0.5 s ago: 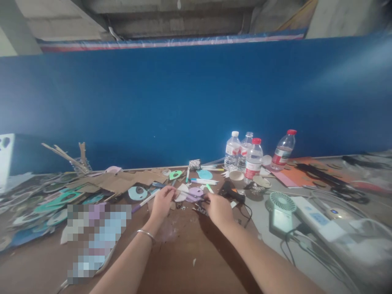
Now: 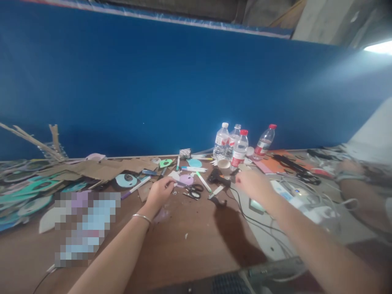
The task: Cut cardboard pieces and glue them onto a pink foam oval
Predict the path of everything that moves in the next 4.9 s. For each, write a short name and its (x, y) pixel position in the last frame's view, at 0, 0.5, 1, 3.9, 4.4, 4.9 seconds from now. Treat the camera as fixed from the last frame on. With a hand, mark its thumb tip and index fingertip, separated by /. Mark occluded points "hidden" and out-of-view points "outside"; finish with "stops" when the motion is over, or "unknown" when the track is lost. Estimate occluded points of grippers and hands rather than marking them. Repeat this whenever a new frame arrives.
large irregular cardboard sheet: (107, 168) (107, 168) (107, 168) (107, 168) (105, 163) (103, 159)
black power cord with plug: (271, 225) (273, 213) (286, 186) hidden hidden hidden
right hand: (242, 182)/(241, 185) (280, 210)/(272, 209) (291, 186)/(279, 185) (239, 181)/(238, 178) (204, 189)/(203, 190) (198, 190)/(198, 189)

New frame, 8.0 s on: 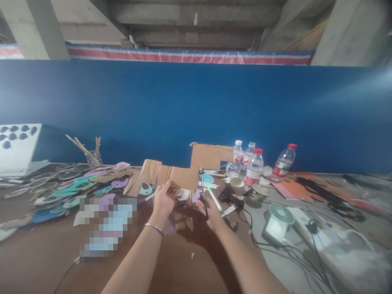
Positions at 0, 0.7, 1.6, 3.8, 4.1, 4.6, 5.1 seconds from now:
black-handled scissors: (206, 202) (215, 200) (216, 197) (200, 209) (204, 202) (208, 199) (208, 199)
large irregular cardboard sheet: (181, 176) (195, 183) (196, 184) (157, 154) (172, 142) (189, 140) (189, 140)
left hand: (170, 182)/(165, 187) (186, 187)/(182, 189) (188, 188)/(181, 191) (149, 148)/(149, 151) (130, 148)/(160, 135) (208, 171)/(205, 173) (207, 171)/(203, 175)

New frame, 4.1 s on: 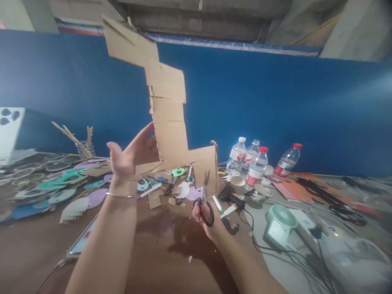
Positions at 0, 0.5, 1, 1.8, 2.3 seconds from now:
large irregular cardboard sheet: (171, 135) (190, 134) (191, 134) (187, 136) (193, 138)
left hand: (120, 139)/(157, 126) (210, 169)/(207, 170) (209, 170)/(204, 173) (207, 168)/(202, 173) (209, 172)/(202, 177)
right hand: (203, 205)/(198, 216) (201, 197)/(203, 212) (205, 199)/(200, 209) (200, 198)/(206, 212) unknown

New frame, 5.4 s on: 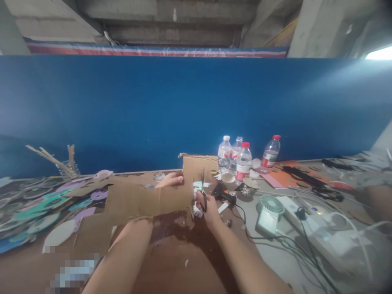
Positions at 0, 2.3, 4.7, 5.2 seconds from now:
black-handled scissors: (203, 193) (200, 199) (218, 191) (215, 190)
large irregular cardboard sheet: (159, 200) (155, 208) hidden hidden
left hand: (183, 177)/(190, 178) (186, 187)/(187, 188) unknown
right hand: (198, 192)/(199, 205) (195, 197)/(195, 209) (206, 193)/(210, 199) (203, 193)/(211, 196)

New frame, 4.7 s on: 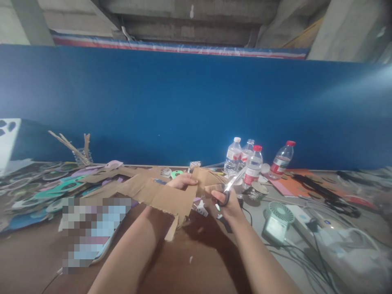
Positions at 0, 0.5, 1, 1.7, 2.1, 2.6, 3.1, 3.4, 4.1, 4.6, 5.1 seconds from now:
black-handled scissors: (228, 191) (223, 190) (217, 194) (215, 197) (197, 207) (195, 212) (196, 212) (196, 212) (197, 213) (197, 211) (195, 209)
large irregular cardboard sheet: hidden hidden (133, 163) (132, 173) stops
small cardboard piece: (213, 190) (213, 192) (206, 198) (206, 198) (181, 189) (186, 190) stops
right hand: (215, 192)/(219, 198) (211, 191)/(219, 196) (205, 195)/(209, 199) (201, 196)/(204, 198) (191, 208)/(193, 213) (188, 212)/(195, 224) (188, 212)/(188, 215) (188, 212)/(187, 213) (188, 212)/(190, 218) (188, 213)/(190, 219) (188, 212)/(194, 221)

